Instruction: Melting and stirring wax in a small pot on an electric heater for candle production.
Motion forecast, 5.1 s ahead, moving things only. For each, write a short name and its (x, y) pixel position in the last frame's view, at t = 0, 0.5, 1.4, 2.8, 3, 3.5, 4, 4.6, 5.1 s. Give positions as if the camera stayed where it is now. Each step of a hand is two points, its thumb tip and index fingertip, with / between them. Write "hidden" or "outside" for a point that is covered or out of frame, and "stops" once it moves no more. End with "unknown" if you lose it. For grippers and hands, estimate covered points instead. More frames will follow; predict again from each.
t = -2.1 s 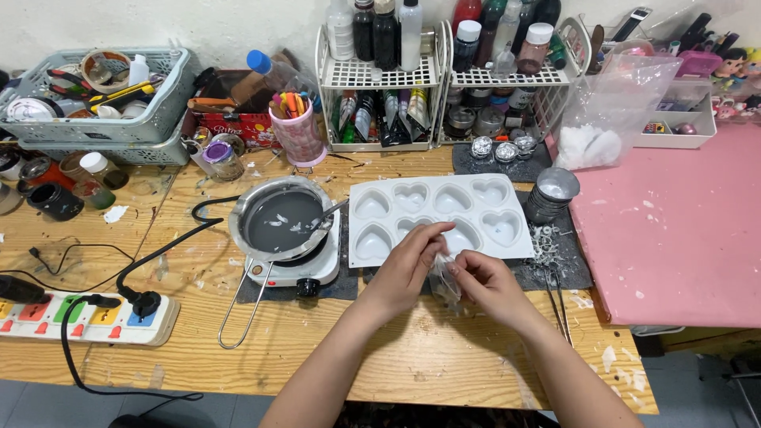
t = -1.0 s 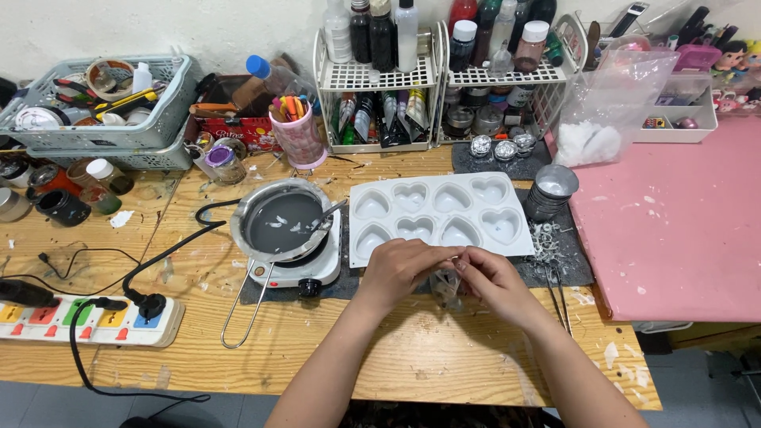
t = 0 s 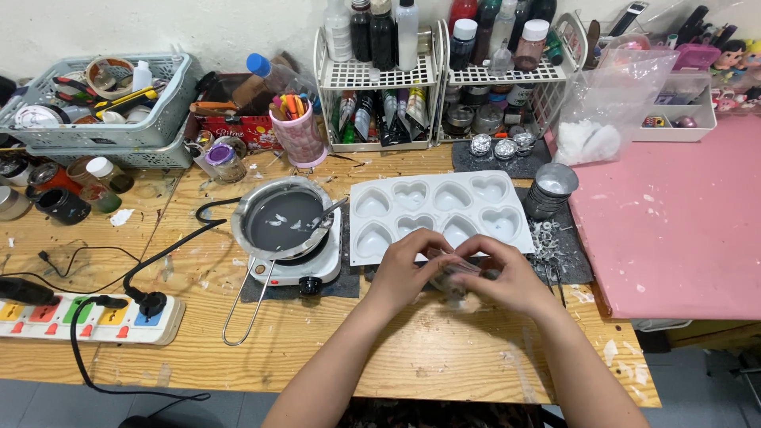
small clear zip bag of dye pieces: (454, 281) (453, 265) (456, 265) (616, 224) (612, 228) stops
left hand: (452, 262)/(447, 249) (446, 249)/(447, 245) (447, 248)/(448, 245) (453, 255)/(457, 246) (440, 265)/(439, 244) (430, 252)/(441, 235) (454, 275)/(453, 268) (465, 283)/(469, 274) (458, 303)/(456, 291)
right hand: (461, 279)/(460, 257) (466, 251)/(462, 247) (467, 252)/(462, 251) (647, 216)/(650, 215) (639, 218)/(647, 216) (513, 226)/(525, 203) (495, 279)/(497, 268) (490, 313)/(489, 301) (482, 323)/(487, 315)

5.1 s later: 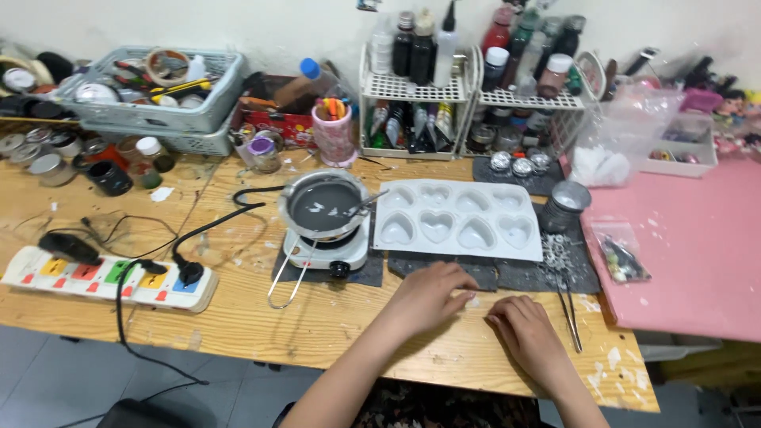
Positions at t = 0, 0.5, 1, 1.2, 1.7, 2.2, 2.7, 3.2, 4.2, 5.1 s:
metal spoon: (367, 201) (367, 201) (367, 201) (367, 201) (367, 201) (367, 201) (361, 201) (310, 210) (325, 190) (338, 186)
left hand: (472, 300)/(470, 289) (443, 322)/(442, 314) (417, 309)/(417, 293) (444, 318)/(444, 302) (464, 319)/(458, 312) (407, 276)/(404, 271) (314, 209)/(312, 205) (285, 277)/(278, 271) (280, 282)/(282, 262) (277, 283)/(282, 261)
right hand: (491, 323)/(496, 316) (479, 327)/(488, 320) (472, 325)/(475, 310) (466, 322)/(470, 316) (472, 327)/(472, 314) (448, 281)/(448, 270) (365, 193)/(363, 193) (326, 205)/(315, 201) (339, 183)/(335, 180) (353, 174)/(351, 176)

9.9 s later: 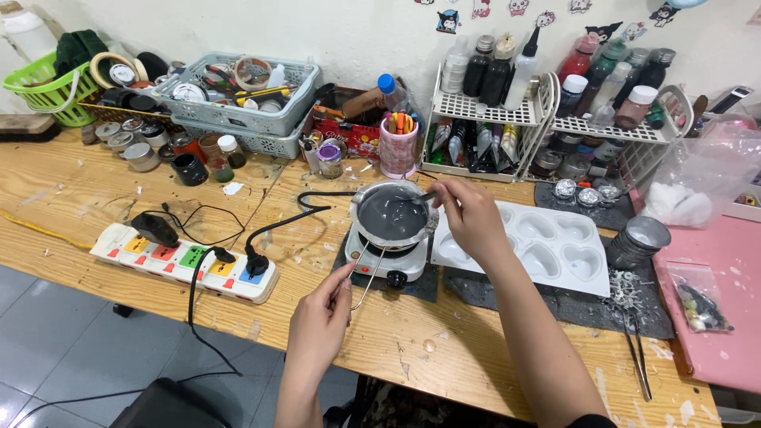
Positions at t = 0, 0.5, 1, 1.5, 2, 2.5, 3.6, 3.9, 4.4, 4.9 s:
right hand: (441, 186)/(437, 186) (435, 189)/(428, 188) (435, 192)/(426, 193) (435, 194)/(425, 197) (441, 191)/(432, 195) (445, 185)/(437, 196) (458, 177)/(443, 187) (454, 178)/(448, 180) (450, 183)/(438, 196) (472, 170)/(461, 176)

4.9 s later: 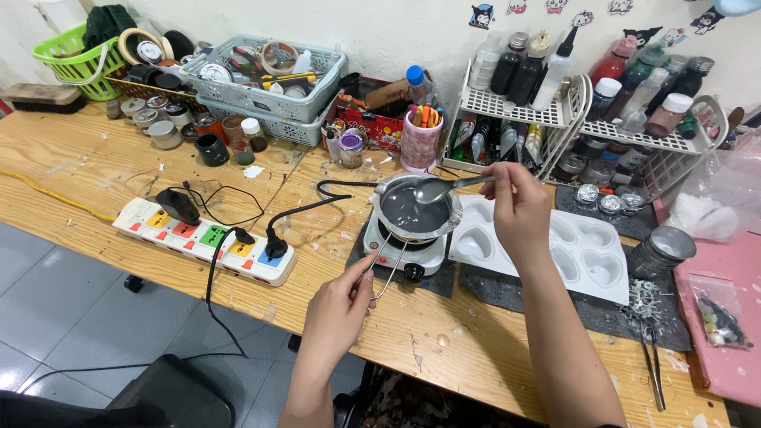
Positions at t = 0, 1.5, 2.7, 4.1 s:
metal spoon: (457, 184) (451, 194) (452, 192) (459, 207)
right hand: (501, 167)/(489, 172) (490, 174)/(473, 183) (498, 168)/(480, 177) (469, 195)/(470, 196)

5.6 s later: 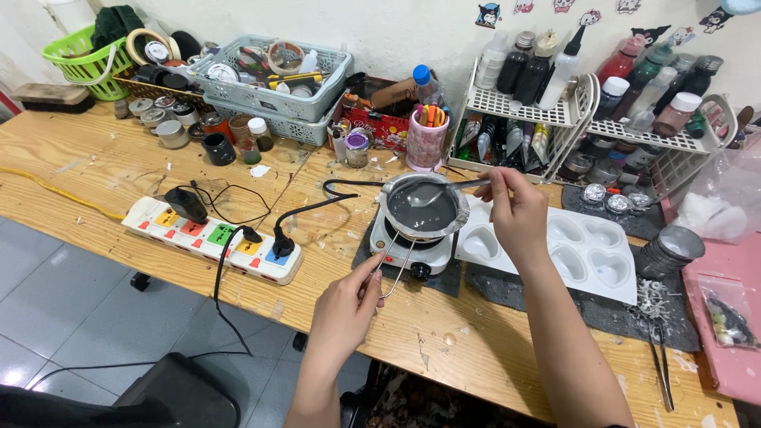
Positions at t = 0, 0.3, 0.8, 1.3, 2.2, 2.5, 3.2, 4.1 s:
metal spoon: (454, 187) (463, 193) (453, 200) (463, 189) (442, 176) (435, 172) (404, 187) (443, 176)
left hand: (380, 276)/(383, 254) (380, 275)/(383, 254) (384, 276)/(380, 249) (421, 274)/(448, 283) (416, 270)/(445, 295) (412, 268)/(436, 300) (400, 263)/(411, 300) (396, 262)/(412, 297)
right hand: (495, 172)/(482, 177) (479, 183)/(473, 184) (471, 186)/(461, 193) (466, 156)/(467, 170) (438, 127)/(451, 136) (425, 134)/(436, 137) (394, 169)/(399, 168) (457, 191)/(459, 183)

